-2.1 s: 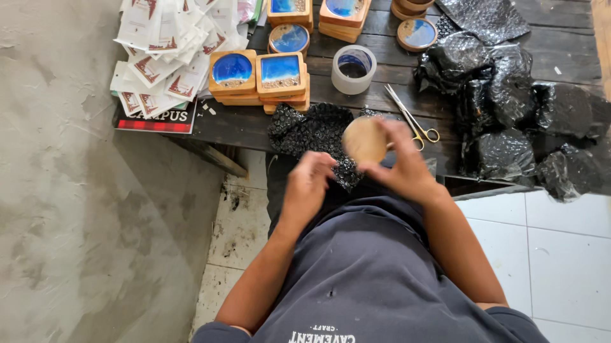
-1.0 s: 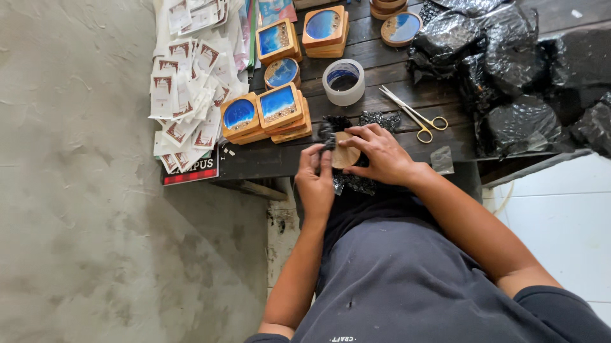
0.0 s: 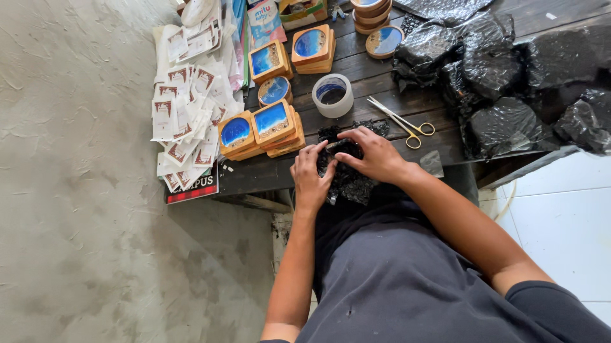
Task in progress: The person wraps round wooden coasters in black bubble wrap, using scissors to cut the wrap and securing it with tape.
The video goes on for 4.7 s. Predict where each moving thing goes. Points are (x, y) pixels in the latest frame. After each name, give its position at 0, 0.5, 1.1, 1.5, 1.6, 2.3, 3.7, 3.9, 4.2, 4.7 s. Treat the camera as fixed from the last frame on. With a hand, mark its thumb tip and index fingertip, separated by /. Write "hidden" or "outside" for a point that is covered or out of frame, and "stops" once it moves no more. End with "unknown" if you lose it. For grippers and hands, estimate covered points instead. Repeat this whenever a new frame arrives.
round wooden coaster: (342, 152) (332, 154) hidden hidden hidden (328, 153) (339, 155) (337, 164) (333, 170) (336, 170)
black bubble wrap sheet: (351, 164) (344, 166) (349, 168) (347, 165) (346, 164) (348, 161) (333, 157) (333, 162) stops
left hand: (336, 161)/(327, 141) (335, 164)/(304, 134) (337, 164)/(329, 146) (336, 163)/(329, 154) (336, 164)/(328, 154) (333, 160)/(312, 136) (315, 161)/(310, 151) (286, 160)/(316, 146) (331, 164)/(325, 150) (335, 163)/(322, 150)
right hand: (340, 154)/(337, 131) (347, 141)/(347, 131) (334, 143)/(339, 140) (337, 130)/(338, 127) (340, 127)/(340, 124) (358, 160)/(374, 161) (355, 156)/(347, 136) (362, 161)/(339, 146) (348, 163)/(331, 158) (355, 161)/(354, 140)

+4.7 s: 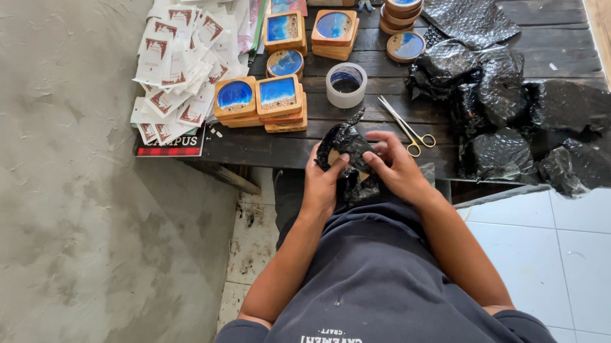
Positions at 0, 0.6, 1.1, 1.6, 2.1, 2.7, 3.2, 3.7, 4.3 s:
round wooden coaster: (346, 161) (367, 142) (362, 158) (366, 151) (361, 149) (339, 161) (341, 162) hidden hidden
black bubble wrap sheet: (347, 154) (354, 142) (364, 149) (372, 148) (369, 153) (356, 167) (354, 167) (345, 163) (343, 149)
left hand: (349, 154)/(336, 138) (325, 161)/(321, 147) (356, 165)/(345, 144) (349, 170)/(351, 146) (352, 162)/(352, 150) (343, 155)/(335, 142) (359, 168)/(353, 153) (343, 152)/(333, 148) (335, 141)/(315, 132)
right hand: (366, 157)/(369, 135) (383, 146)/(391, 134) (364, 161)/(371, 154) (366, 155)/(379, 143) (366, 165)/(377, 142) (361, 178)/(356, 146) (358, 171)/(353, 164) (361, 165)/(367, 145) (431, 170)/(422, 159)

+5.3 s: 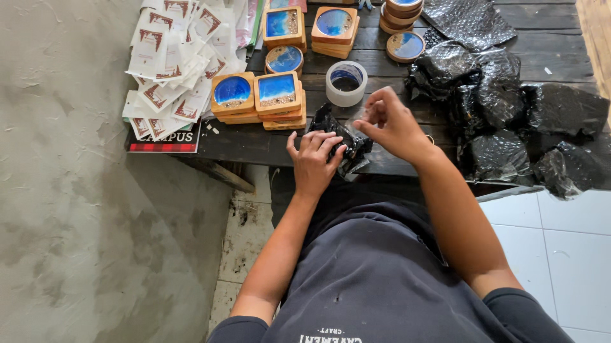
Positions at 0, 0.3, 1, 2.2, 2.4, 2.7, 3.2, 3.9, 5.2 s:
gold-handled scissors: (406, 126) (406, 126) (406, 126) (391, 140) (395, 142) (392, 146) (391, 166) (360, 160) (394, 136)
piece of clear tape: (357, 122) (350, 126) (349, 134) (338, 131) (337, 132) (337, 130) (337, 130) (341, 131) (376, 111)
left hand: (344, 147)/(341, 140) (343, 148)/(330, 136) (342, 135)/(340, 137) (337, 129)/(331, 140) (336, 129)/(331, 140) (337, 130)/(330, 142) (335, 129)/(329, 142) (335, 131)/(330, 143) (331, 135)/(330, 138)
right hand: (360, 125)/(370, 106) (348, 134)/(356, 116) (355, 132)/(360, 114) (411, 169)/(415, 144) (415, 165)/(417, 149) (409, 173)/(412, 164) (400, 194)/(403, 176) (385, 185)/(385, 175) (403, 161)/(415, 147)

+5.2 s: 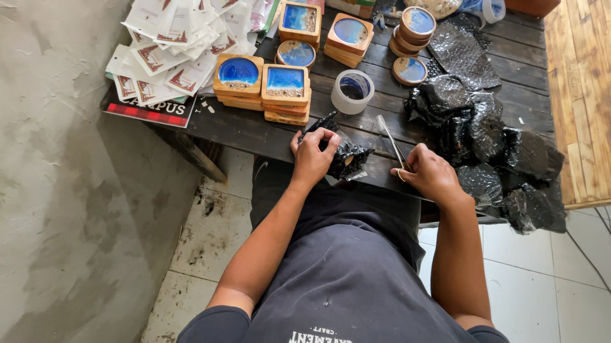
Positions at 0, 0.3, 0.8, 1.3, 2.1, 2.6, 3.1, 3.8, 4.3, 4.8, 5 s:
black bubble wrap sheet: (345, 153) (344, 153) (343, 152) (341, 150) (344, 149) (343, 150) (344, 149) (346, 151) (346, 151) (342, 145) (345, 133)
left hand: (338, 137)/(335, 140) (339, 138)/(336, 139) (339, 138)/(339, 138) (340, 150)/(335, 110) (334, 152)/(327, 111) (338, 153)/(319, 108) (336, 157)/(327, 113) (340, 148)/(344, 140) (340, 149)/(343, 140) (343, 150)/(313, 127) (342, 152)/(305, 129)
right hand: (398, 175)/(411, 164) (400, 174)/(403, 168) (358, 137)/(360, 127) (358, 135)/(360, 114) (357, 144)/(370, 105) (351, 146)/(369, 103) (357, 139)/(372, 105) (361, 129)/(370, 111) (350, 136)/(355, 131) (356, 135)/(363, 131) (368, 133)/(379, 131)

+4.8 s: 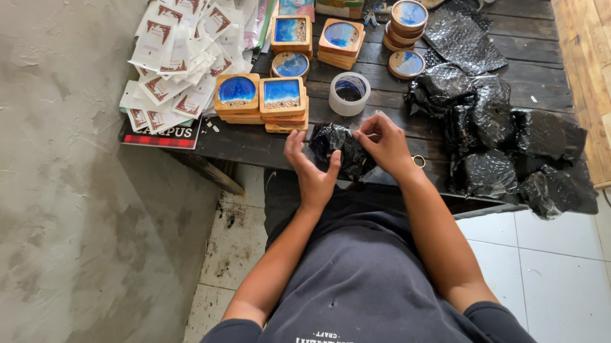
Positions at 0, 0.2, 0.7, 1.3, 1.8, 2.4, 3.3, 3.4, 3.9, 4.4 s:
round wooden coaster: hidden hidden hidden hidden hidden hidden hidden hidden (376, 218) (340, 179)
black bubble wrap sheet: (340, 150) (341, 138) (333, 165) (331, 165) (334, 161) (348, 171) (348, 186) (351, 183) (375, 213) (345, 168)
left hand: (340, 154)/(308, 135) (340, 156)/(302, 138) (359, 170)/(301, 128) (341, 167)/(308, 127) (328, 159)/(327, 149) (344, 179)/(339, 159) (338, 198)/(340, 182) (345, 199)/(342, 180) (379, 218)/(379, 208) (324, 174)/(343, 165)
right hand: (354, 137)/(360, 132) (362, 135)/(373, 132) (365, 168)/(372, 168) (346, 179)/(367, 135) (365, 178)/(368, 175) (386, 172)/(390, 175) (398, 199)/(401, 161) (406, 196)/(412, 167) (387, 209)/(395, 176) (379, 186)/(372, 184)

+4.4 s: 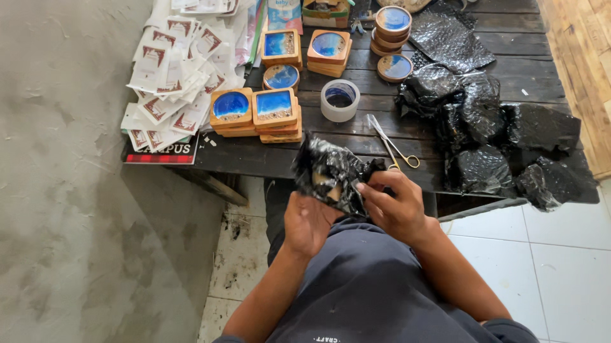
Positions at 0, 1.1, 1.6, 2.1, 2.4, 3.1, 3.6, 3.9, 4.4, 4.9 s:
round wooden coaster: (328, 186) (319, 182) (320, 185) (305, 182) (302, 181) (318, 159) (316, 156) (315, 155) stops
black bubble wrap sheet: (333, 175) (328, 173) (327, 176) (313, 170) (311, 169) (325, 148) (321, 140) (322, 143) stops
piece of clear tape: (371, 122) (371, 122) (371, 122) (372, 125) (372, 124) (375, 163) (375, 177) (373, 180) (362, 190) (356, 189)
left hand: (313, 182)/(331, 172) (355, 208)/(328, 169) (344, 201)/(331, 175) (323, 183)/(311, 172) (320, 182)/(309, 172) (337, 166)/(307, 152) (330, 160)/(325, 153) (343, 163)/(329, 154) (358, 188)/(357, 185) (355, 190)/(350, 186)
right hand: (367, 190)/(359, 189) (349, 191)/(362, 166) (350, 193)/(355, 151) (374, 137)/(372, 117) (378, 118)/(380, 118) (378, 163)/(379, 159) (378, 173)/(373, 169) (376, 177)/(372, 169) (365, 198)/(367, 185) (393, 176)/(394, 158)

